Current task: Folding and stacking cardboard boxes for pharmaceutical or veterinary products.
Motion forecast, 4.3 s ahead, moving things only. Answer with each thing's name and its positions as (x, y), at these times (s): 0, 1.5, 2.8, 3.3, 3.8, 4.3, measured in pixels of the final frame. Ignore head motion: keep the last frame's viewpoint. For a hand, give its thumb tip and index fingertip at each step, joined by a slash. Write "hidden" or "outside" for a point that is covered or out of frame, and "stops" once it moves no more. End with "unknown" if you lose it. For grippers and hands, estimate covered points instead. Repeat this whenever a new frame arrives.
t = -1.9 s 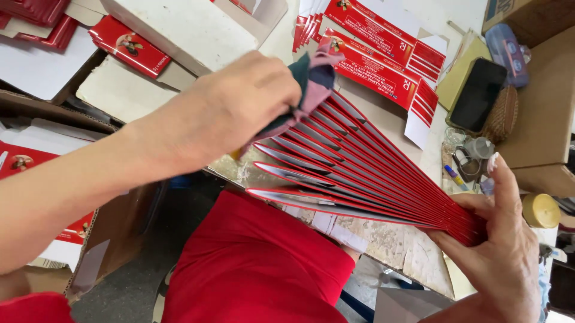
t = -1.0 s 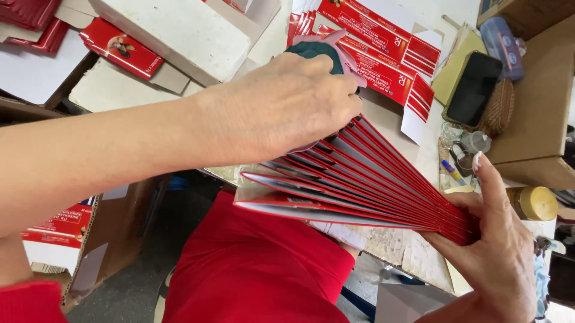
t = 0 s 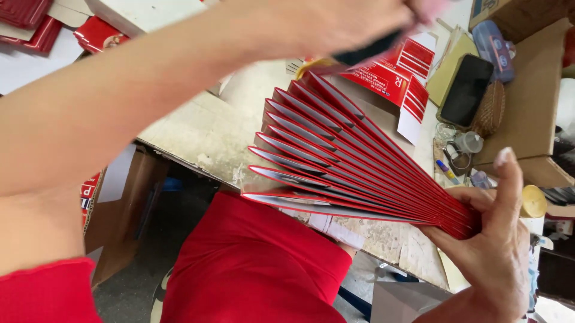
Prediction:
stack of folded red cartons: (355, 166) (378, 149) (379, 169) (374, 178) (370, 180) (372, 170)
multicolored patchwork rag: (368, 49) (519, 211) (551, 221) (518, 185) (486, 163) (486, 180)
left hand: (411, 30)/(402, 25) (352, 162)/(417, 150) (344, 212)/(415, 148) (329, 209)/(405, 168) (335, 212)/(408, 167) (331, 189)/(403, 147)
right hand: (418, 222)/(514, 158) (543, 211)/outside outside (522, 169)/(560, 116) (494, 179)/(514, 119) (498, 175)/(491, 126)

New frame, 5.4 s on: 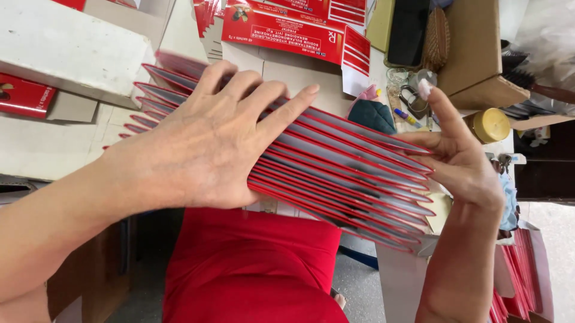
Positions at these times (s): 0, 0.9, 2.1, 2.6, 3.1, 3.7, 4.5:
stack of folded red cartons: (283, 153) (255, 159) (253, 151) (250, 146) (251, 138) (256, 159) (255, 123)
multicolored patchwork rag: (371, 115) (437, 111) (391, 130) (372, 158) (355, 181) (355, 181) (357, 176)
left hand: (259, 197)/(306, 91) (244, 212)/(286, 123) (240, 187)/(294, 130) (245, 186)/(296, 120) (135, 215)/(115, 58) (177, 198)/(78, 71) (351, 212)/(371, 201)
right hand: (419, 162)/(436, 88) (470, 116)/(513, 71) (406, 155)/(396, 107) (425, 157)/(506, 77) (357, 176)/(394, 76) (349, 190)/(386, 85) (332, 155)/(352, 75)

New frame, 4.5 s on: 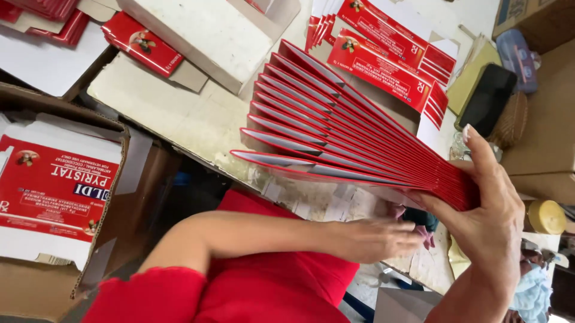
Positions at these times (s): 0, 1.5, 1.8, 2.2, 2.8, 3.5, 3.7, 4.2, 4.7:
stack of folded red cartons: (355, 139) (355, 165) (352, 160) (352, 162) (348, 152) (352, 158) (348, 151) (352, 166) (425, 123)
multicolored patchwork rag: (415, 220) (305, 84) (301, 73) (301, 73) (251, 81) (295, 69) (287, 72) (313, 113) (232, 98)
left hand: (392, 251)/(415, 248) (298, 116)/(290, 103) (300, 135)/(294, 112) (300, 135)/(294, 113) (240, 94)/(239, 93) (295, 110)/(295, 95) (274, 101)/(270, 83) (320, 127)/(322, 109) (253, 53)/(248, 56)
right hand: (415, 192)/(473, 132) (406, 205)/(467, 139) (403, 204)/(463, 136) (407, 206)/(460, 140) (407, 205)/(467, 141) (406, 204)/(464, 141) (407, 203)/(464, 142) (411, 206)/(465, 140) (443, 197)/(508, 154)

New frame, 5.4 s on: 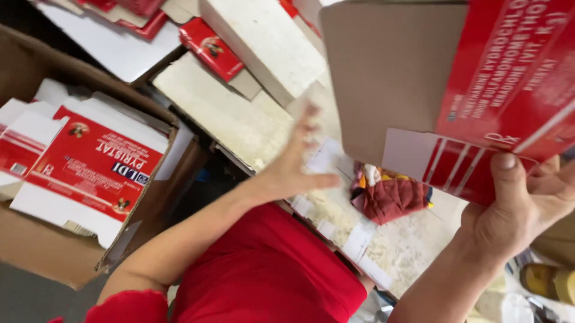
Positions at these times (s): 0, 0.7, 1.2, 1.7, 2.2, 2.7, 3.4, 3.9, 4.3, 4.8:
stack of folded red cartons: (467, 85) (335, 6) (171, 15) (266, 34) (252, 23) outside (294, 17) (270, 23) (280, 35) (259, 49)
white rectangular weight block: (265, 45) (265, 45) (265, 45) (265, 45) (265, 45) (311, 54) outside outside stops
white rectangular weight block: (305, 18) (305, 18) (305, 18) (384, 44) (438, 62) (446, 52) (446, 52) (446, 52) (459, 67) (334, 31)
left hand: (335, 184)/(311, 106) (295, 138)/(297, 69) (138, 65)/(143, 38) (162, 123)/(167, 101) (180, 96)/(185, 77) (208, 36)/(216, 19) (245, 47)/(246, 37) (235, 39)/(242, 34) (263, 80)/(233, 38) (266, 89)/(212, 38)
right hand: (502, 156)/(561, 130) (349, 53)/(381, 24) outside outside (424, 85)/(492, 53) (272, 73)/(303, 16) (413, 2)/outside outside (445, 72)/(518, 28) (327, 45)/outside

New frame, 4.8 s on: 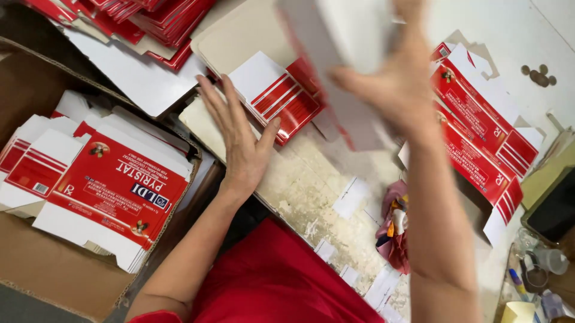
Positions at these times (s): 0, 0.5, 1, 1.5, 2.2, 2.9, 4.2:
stack of folded red cartons: (270, 76) (257, 95) stops
multicolored patchwork rag: (397, 229) (397, 229) (359, 202) (310, 176) (297, 168) stops
white rectangular weight block: (346, 63) (280, 75) stops
red and white carton blank: (467, 166) (467, 166) (467, 166) (422, 244) (417, 240) stops
red and white carton blank: hidden hidden (511, 152) (511, 152) (410, 269) (401, 270) (407, 275)
red and white carton blank: hidden hidden hidden hidden hidden (478, 146) (449, 153)
left hand: (277, 119)/(224, 75) (263, 124)/(232, 90) (372, 239)/(388, 209) (334, 198)/(348, 183) (382, 247)/(393, 234) (387, 251)/(410, 243) (390, 253)/(414, 248)
right hand: (339, 80)/outside (383, 172)/(460, 122) (432, 214)/(505, 200) (448, 284)/(472, 249) (456, 184)/(473, 157) (442, 177)/(463, 151) (473, 206)/(553, 198)

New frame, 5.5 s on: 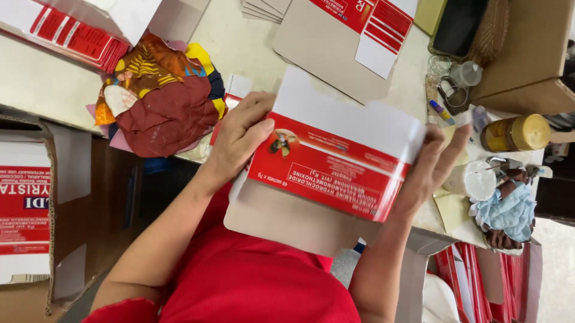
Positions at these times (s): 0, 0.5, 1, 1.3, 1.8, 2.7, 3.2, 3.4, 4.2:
red and white carton blank: (328, 175) (294, 163) (324, 167) (320, 168) (313, 164) (299, 157) (293, 163) (301, 166) (324, 196)
left hand: (268, 124)/(282, 106) (242, 113)/(254, 97) (286, 157)/(272, 101) (285, 159)/(272, 105) (280, 158)/(270, 109) (276, 154)/(252, 125) (276, 153)/(285, 115) (301, 112)/(338, 77) (330, 187)/(324, 187)
right hand: (433, 144)/(465, 123) (374, 153)/(422, 132) (371, 153)/(431, 128) (394, 158)/(430, 133) (486, 197)/(487, 175) (306, 118)/(289, 98) (357, 148)/(370, 123) (359, 151)/(417, 136) (339, 132)/(348, 61)

